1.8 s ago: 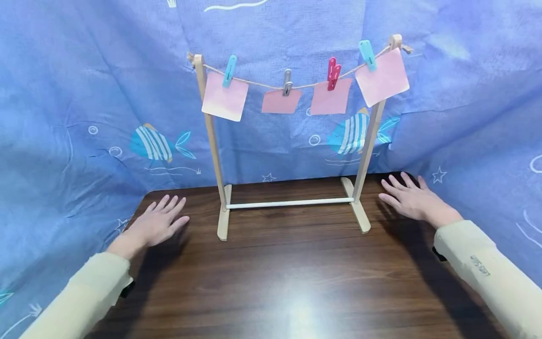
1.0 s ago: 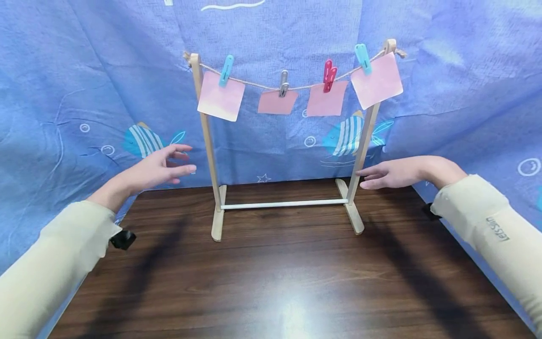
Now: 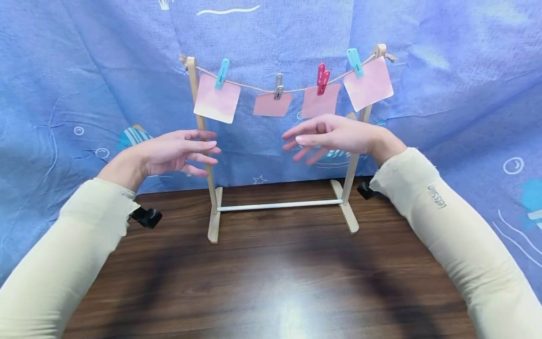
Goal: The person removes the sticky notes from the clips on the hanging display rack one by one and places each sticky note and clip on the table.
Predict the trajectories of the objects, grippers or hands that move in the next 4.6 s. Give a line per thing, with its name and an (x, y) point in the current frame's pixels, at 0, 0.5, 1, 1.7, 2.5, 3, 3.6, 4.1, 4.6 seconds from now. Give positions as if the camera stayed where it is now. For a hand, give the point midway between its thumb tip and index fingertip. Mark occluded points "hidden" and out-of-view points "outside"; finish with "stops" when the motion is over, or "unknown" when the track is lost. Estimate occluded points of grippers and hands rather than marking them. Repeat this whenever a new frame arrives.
light blue clip: (222, 73) (222, 73) (222, 73) (222, 73) (222, 73) (219, 79) (216, 82) (215, 86) (215, 80)
left hand: (213, 139) (216, 126) (222, 119) (222, 113) (223, 118) (222, 118) (218, 119) (217, 120) (213, 122)
right hand: (291, 137) (264, 104) (245, 79) (231, 66) (216, 60) (212, 65) (210, 71) (208, 74) (209, 67)

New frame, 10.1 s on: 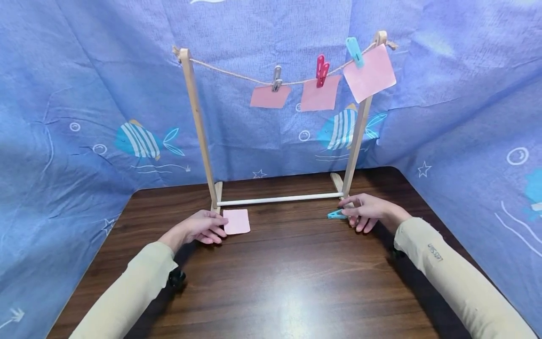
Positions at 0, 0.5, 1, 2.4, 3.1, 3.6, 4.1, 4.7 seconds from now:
left hand: (225, 224) (223, 222) (220, 220) (243, 167) (248, 111) (257, 97) (260, 96) (265, 102)
right hand: (342, 209) (344, 209) (344, 206) (319, 171) (298, 102) (293, 81) (290, 77) (290, 82)

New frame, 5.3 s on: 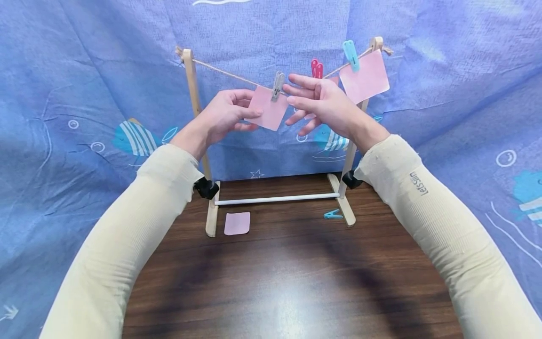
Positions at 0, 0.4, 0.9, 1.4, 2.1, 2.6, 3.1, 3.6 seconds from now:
right hand: (289, 85) (289, 85) (286, 88) (282, 78) (276, 69) (274, 76) (276, 81) (274, 86)

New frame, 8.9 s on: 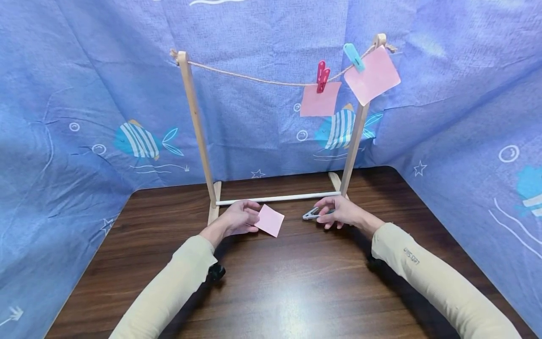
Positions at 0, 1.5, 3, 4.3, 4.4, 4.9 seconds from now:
left hand: (259, 215) (255, 217) (274, 132) (308, 103) stops
right hand: (318, 215) (318, 216) (324, 139) (328, 70) stops

